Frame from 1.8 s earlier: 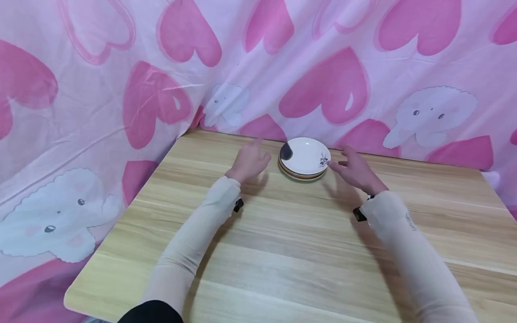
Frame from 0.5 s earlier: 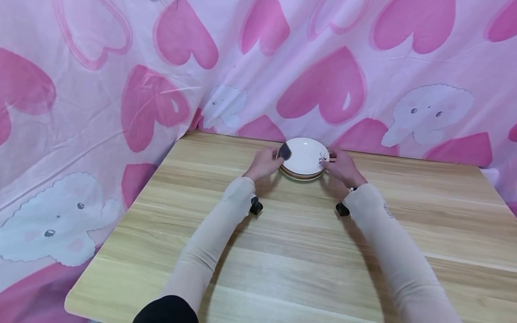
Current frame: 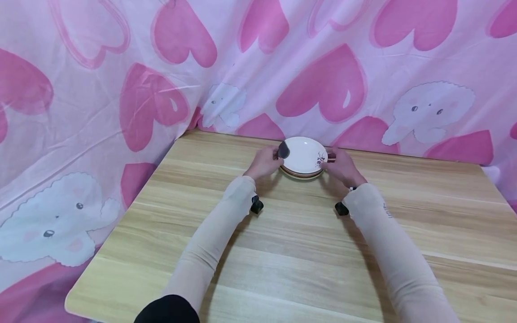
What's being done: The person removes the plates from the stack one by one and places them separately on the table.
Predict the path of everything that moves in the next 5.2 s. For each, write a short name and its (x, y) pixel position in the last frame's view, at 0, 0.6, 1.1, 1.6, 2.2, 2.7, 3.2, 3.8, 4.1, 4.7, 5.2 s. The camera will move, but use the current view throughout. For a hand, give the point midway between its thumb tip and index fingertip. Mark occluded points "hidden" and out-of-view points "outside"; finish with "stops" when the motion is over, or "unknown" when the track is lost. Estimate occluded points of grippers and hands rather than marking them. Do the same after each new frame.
white plate with dark patch: (303, 155) (300, 155) (298, 154) (293, 153) (286, 153) (275, 149) (257, 145) (248, 149) stops
left hand: (284, 156) (283, 154) (281, 155) (277, 153) (269, 154) (259, 152) (241, 150) (234, 153) stops

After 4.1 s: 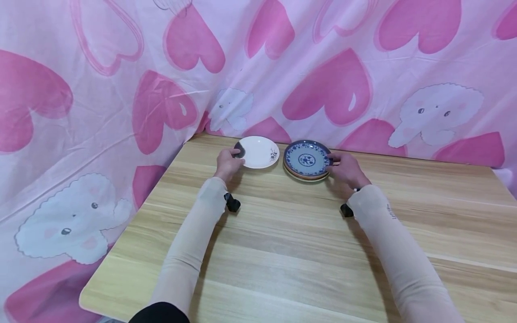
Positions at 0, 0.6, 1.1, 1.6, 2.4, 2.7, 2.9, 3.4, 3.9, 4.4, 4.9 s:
left hand: (242, 156) (244, 156) (244, 156) (243, 154) (242, 155) (242, 156) (241, 155) (243, 148) (262, 146) (283, 152) (286, 155)

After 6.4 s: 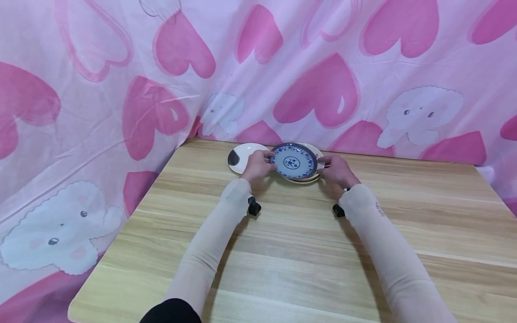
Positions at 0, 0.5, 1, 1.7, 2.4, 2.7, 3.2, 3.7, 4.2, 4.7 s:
blue patterned plate: (292, 161) (288, 162) (282, 165) (276, 166) (256, 183) (248, 197) (244, 199) stops
left hand: (276, 160) (272, 160) (266, 162) (257, 164) (236, 178) (230, 188) (224, 190) (225, 192) (225, 189) (226, 178)

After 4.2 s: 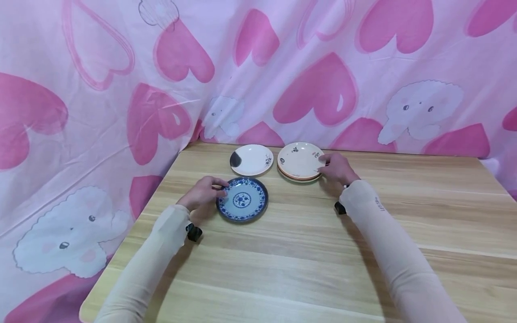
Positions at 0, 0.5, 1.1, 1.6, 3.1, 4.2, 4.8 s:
left hand: (227, 190) (228, 179) (251, 162) (269, 158) (279, 168) stops
right hand: (321, 164) (321, 164) (321, 164) (321, 164) (323, 163) (325, 163) (332, 161)

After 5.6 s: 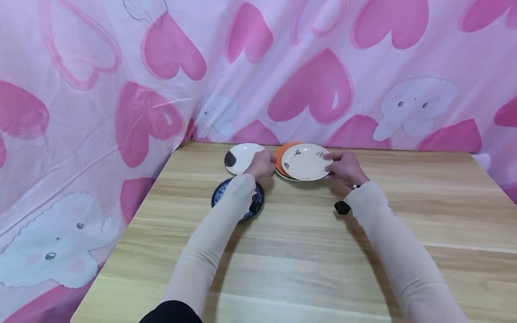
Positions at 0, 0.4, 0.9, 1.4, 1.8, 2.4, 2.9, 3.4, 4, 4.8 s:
cream floral plate: (307, 161) (308, 166) (308, 175) (306, 192) (304, 202) (301, 205) (300, 206) (298, 208) stops
right hand: (327, 163) (328, 167) (326, 172) (321, 183) (318, 191) (316, 195) (314, 195) (310, 195) (305, 195) (323, 158)

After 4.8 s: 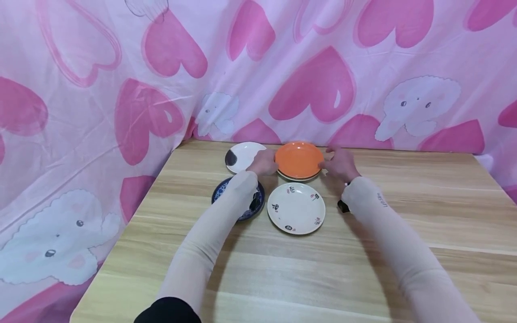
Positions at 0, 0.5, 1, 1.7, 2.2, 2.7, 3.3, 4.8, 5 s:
orange plate: (300, 160) (299, 160) (300, 159) (306, 159) (310, 158) (319, 157) (338, 156) (350, 162) (349, 162)
right hand: (324, 158) (319, 160) (320, 161) (323, 160) (330, 158) (338, 158) (358, 159) (369, 168) (368, 168)

